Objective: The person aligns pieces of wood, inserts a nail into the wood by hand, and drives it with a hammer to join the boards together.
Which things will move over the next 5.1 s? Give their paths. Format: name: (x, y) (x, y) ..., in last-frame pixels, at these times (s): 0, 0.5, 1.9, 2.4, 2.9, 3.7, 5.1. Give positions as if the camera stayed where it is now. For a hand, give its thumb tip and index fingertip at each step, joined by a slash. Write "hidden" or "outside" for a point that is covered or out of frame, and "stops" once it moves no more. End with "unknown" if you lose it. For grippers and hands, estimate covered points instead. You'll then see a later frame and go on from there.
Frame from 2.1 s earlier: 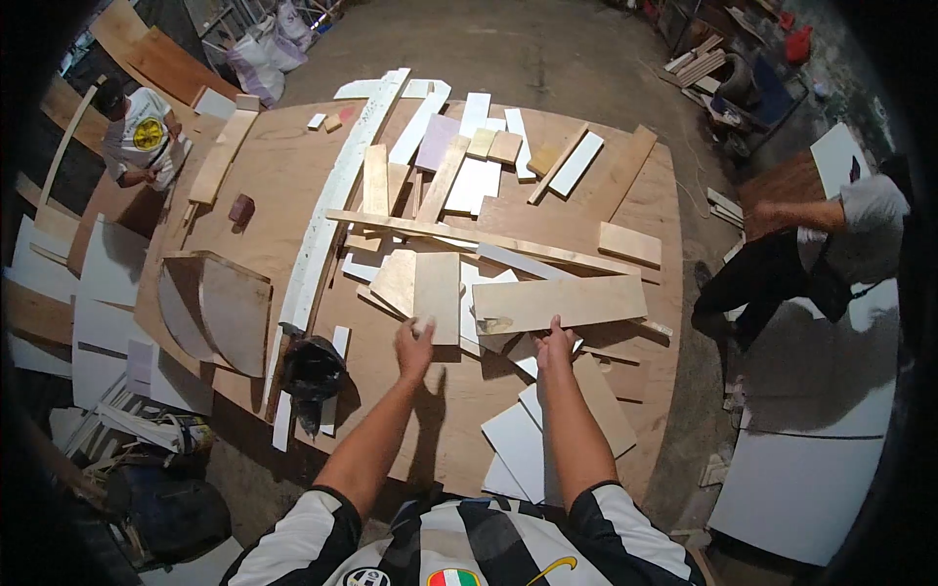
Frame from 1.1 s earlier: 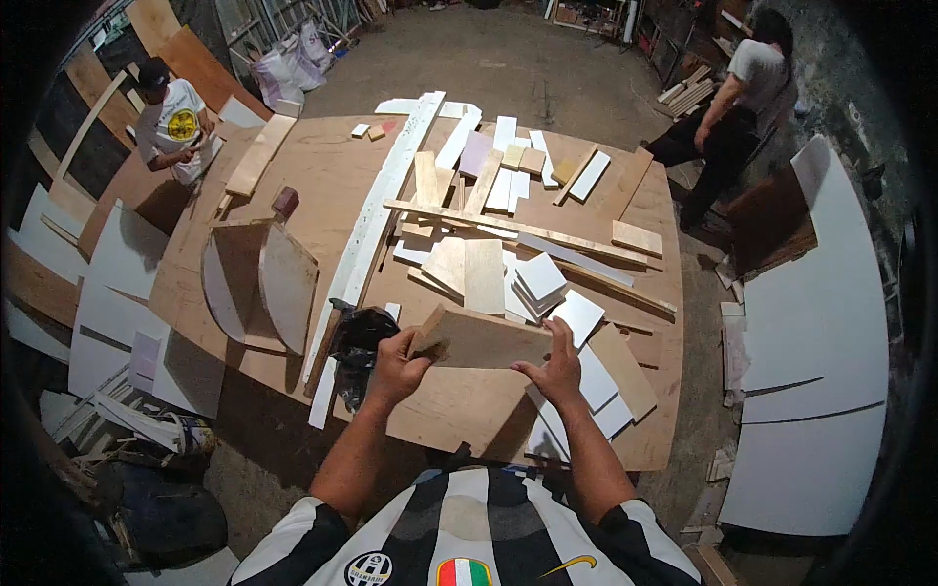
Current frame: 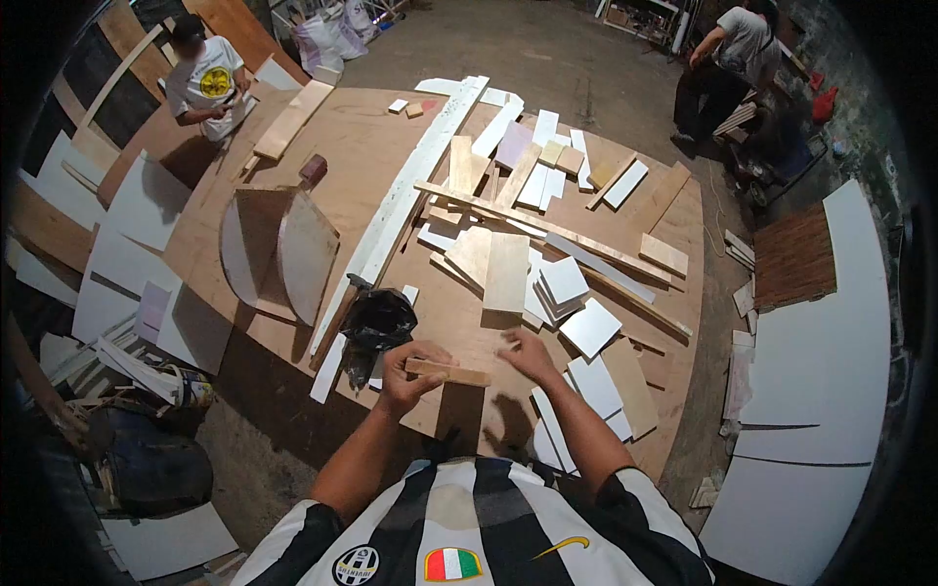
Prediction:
long wooden plank: (447, 375) (451, 396) (452, 403) (477, 386) (480, 382) hidden hidden
short rectangular wooden board: (506, 272) (507, 268) (414, 397) (451, 370) (446, 361) (446, 351) (461, 355)
left hand: (443, 374)/(437, 365) (419, 381)/(426, 382) (447, 366)/(468, 360) (477, 345)/(499, 330) (482, 339)/(503, 313) (489, 392)/(489, 362) (491, 395)/(491, 378)
right hand: (497, 356)/(500, 336) (479, 307)/(521, 278) (473, 472)/(445, 390) (511, 444)/(475, 379) (470, 417)/(451, 360) (477, 419)/(454, 360) (482, 426)/(472, 365)

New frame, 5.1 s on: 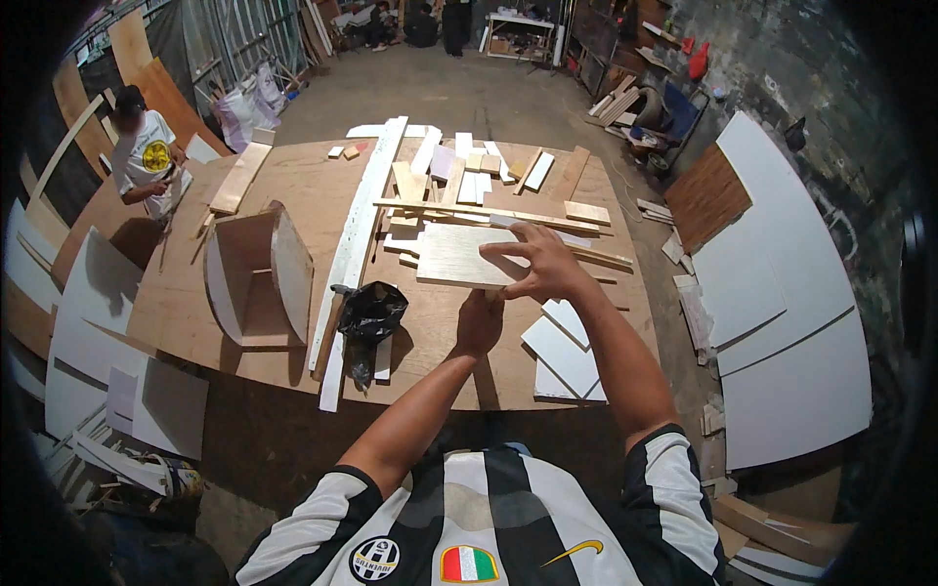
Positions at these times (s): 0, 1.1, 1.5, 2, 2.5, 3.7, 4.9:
short rectangular wooden board: (472, 256) (490, 257) (494, 260) (492, 258) (491, 259) (487, 252) (445, 236)
left hand: (501, 292)/(495, 284) (495, 287)/(501, 263) (494, 289)/(502, 264) (490, 291)/(501, 267) (506, 300)/(481, 292) (473, 275)/(471, 240) (441, 257)/(430, 224)
right hand: (507, 302)/(485, 250) (512, 281)/(514, 225) (537, 243)/(529, 217) (494, 233)/(490, 240) (488, 240)/(499, 253) (515, 235)/(510, 238) (383, 329)/(377, 318)

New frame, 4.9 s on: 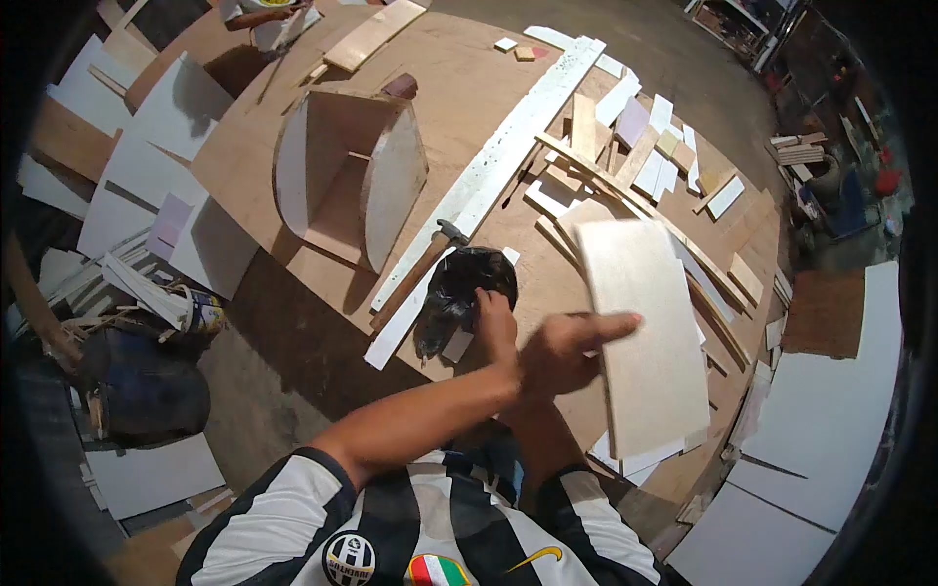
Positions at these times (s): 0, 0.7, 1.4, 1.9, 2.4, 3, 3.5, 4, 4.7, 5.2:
long wooden plank: hidden (398, 312) (546, 341) (593, 357) (498, 327) (376, 316) (383, 305) (534, 370) (599, 329) (598, 333)
short rectangular wooden board: (645, 337) (314, 351) (535, 351) (660, 345) (469, 334) (280, 276) (281, 281) (552, 347) (678, 327) (682, 332)
black plastic bag: (469, 286) (475, 281) (616, 342) (676, 377) stops
wooden-handled hammer: (416, 274) (416, 274) (416, 274) (416, 274) (422, 267) (428, 259) (471, 264) (620, 347) (616, 397) (619, 404)
short narrow white strip: (462, 338) (508, 348) (547, 356) (594, 378) stops
small white rectangular panel: (683, 419) (683, 419) (683, 419) (683, 419) (683, 419) (683, 419) (683, 419) (683, 419) (683, 419) (705, 410)
left hand: (617, 350)/(640, 317) (226, 343)/(258, 290) (491, 370)/(472, 322) (648, 375)/(632, 330) (396, 364)/(398, 284) (242, 298)/(238, 264) (231, 293)/(227, 254) (531, 369)/(521, 283) (672, 355)/(661, 307) (675, 352)/(673, 316)
right hand: (480, 307)/(479, 291) (494, 284)/(506, 270) (637, 357)/(654, 346) (644, 397)/(660, 382) (521, 360)/(529, 342) (404, 280)/(406, 261) (441, 272)/(455, 265) (601, 367)/(629, 337) (612, 414)/(626, 407) (663, 416)/(686, 397)

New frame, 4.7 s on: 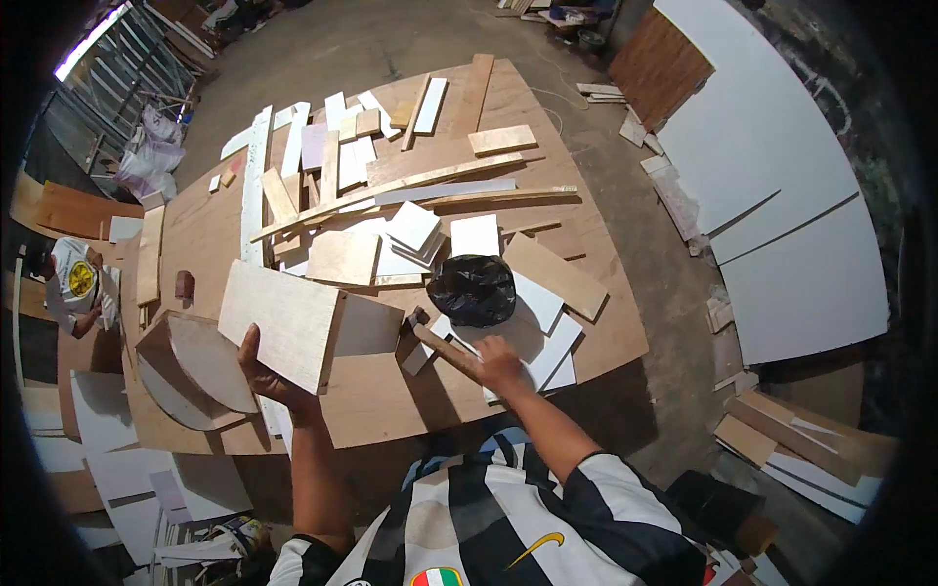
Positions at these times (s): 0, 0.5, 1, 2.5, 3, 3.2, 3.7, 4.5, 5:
long wooden plank: (366, 325) (381, 311) (389, 310) hidden hidden hidden hidden hidden hidden
short rectangular wooden board: (280, 322) (301, 314) (314, 317) (305, 307) (304, 302) (293, 301) (308, 305) (301, 312) (302, 310)
small white rectangular panel: (538, 303) (532, 289) (526, 260) (533, 265) stops
left hand: (286, 344)/(252, 327) (304, 333)/(269, 321) (313, 337)/(277, 323) (308, 337)/(281, 300) (304, 328)/(283, 293) (272, 344)/(264, 289) (257, 329)/(288, 285) (256, 325)/(292, 290) (268, 316)/(301, 286)
right hand: (466, 361)/(473, 346) (527, 316)/(526, 284) (525, 272)/(530, 254) (409, 284)/(400, 275) (329, 308)/(343, 319) (326, 303)/(338, 317) (339, 307)/(349, 322) (334, 316)/(343, 332) (336, 319)/(346, 332)

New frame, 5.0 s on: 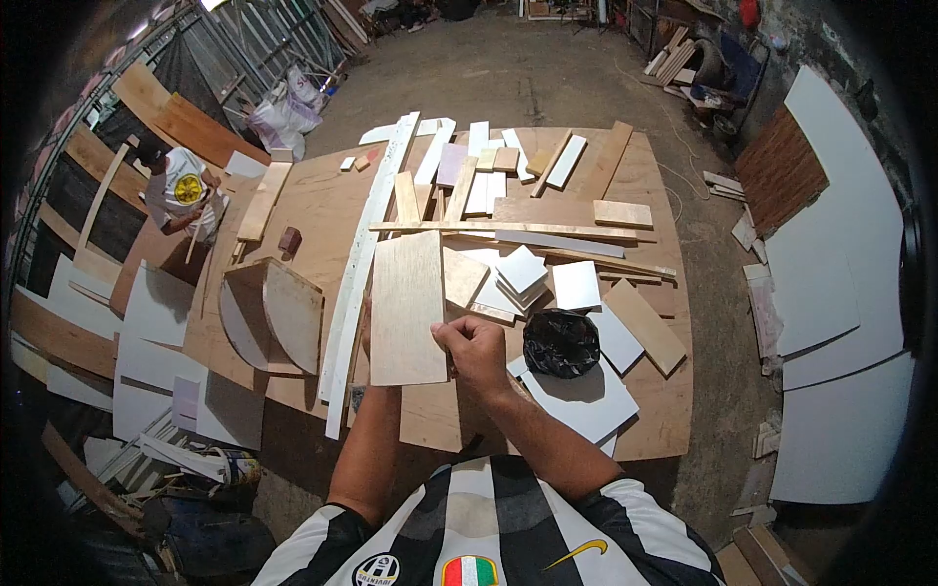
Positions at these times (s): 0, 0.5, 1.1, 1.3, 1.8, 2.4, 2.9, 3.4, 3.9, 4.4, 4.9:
small metal nail: hidden hidden hidden hidden (436, 313) (479, 273) (431, 274) stops
left hand: (376, 300)/(412, 287) (376, 307)/(407, 292) (383, 301)/(409, 286) (392, 313)/(410, 296) (423, 306)/(427, 289) (428, 302)/(428, 287) (422, 296)/(422, 276) (426, 294)/(432, 279) stops
right hand: (438, 325)/(441, 340) (435, 322)/(439, 335) (434, 317)/(438, 332) (435, 317)/(440, 332) (436, 312)/(442, 327) (492, 281)/(486, 277) (437, 269)/(433, 265) (436, 275)/(430, 273) (431, 285)/(431, 280) (430, 278)/(432, 276) (424, 278)/(432, 277)

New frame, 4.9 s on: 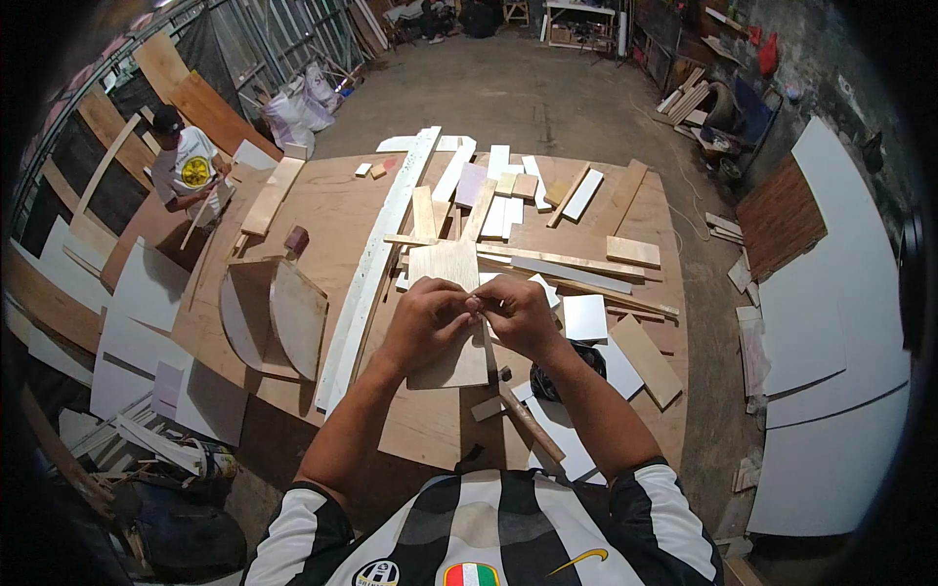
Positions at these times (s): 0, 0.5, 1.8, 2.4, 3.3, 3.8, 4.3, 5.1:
wooden-handled hammer: (529, 419) (529, 419) (514, 414) (544, 393) (529, 310) (525, 308) (529, 311) (521, 321)
right hand: (468, 303)/(474, 301) (468, 303)/(472, 299) (515, 441)/(530, 428) (545, 427)/(554, 410) (573, 356)/(563, 299) stops

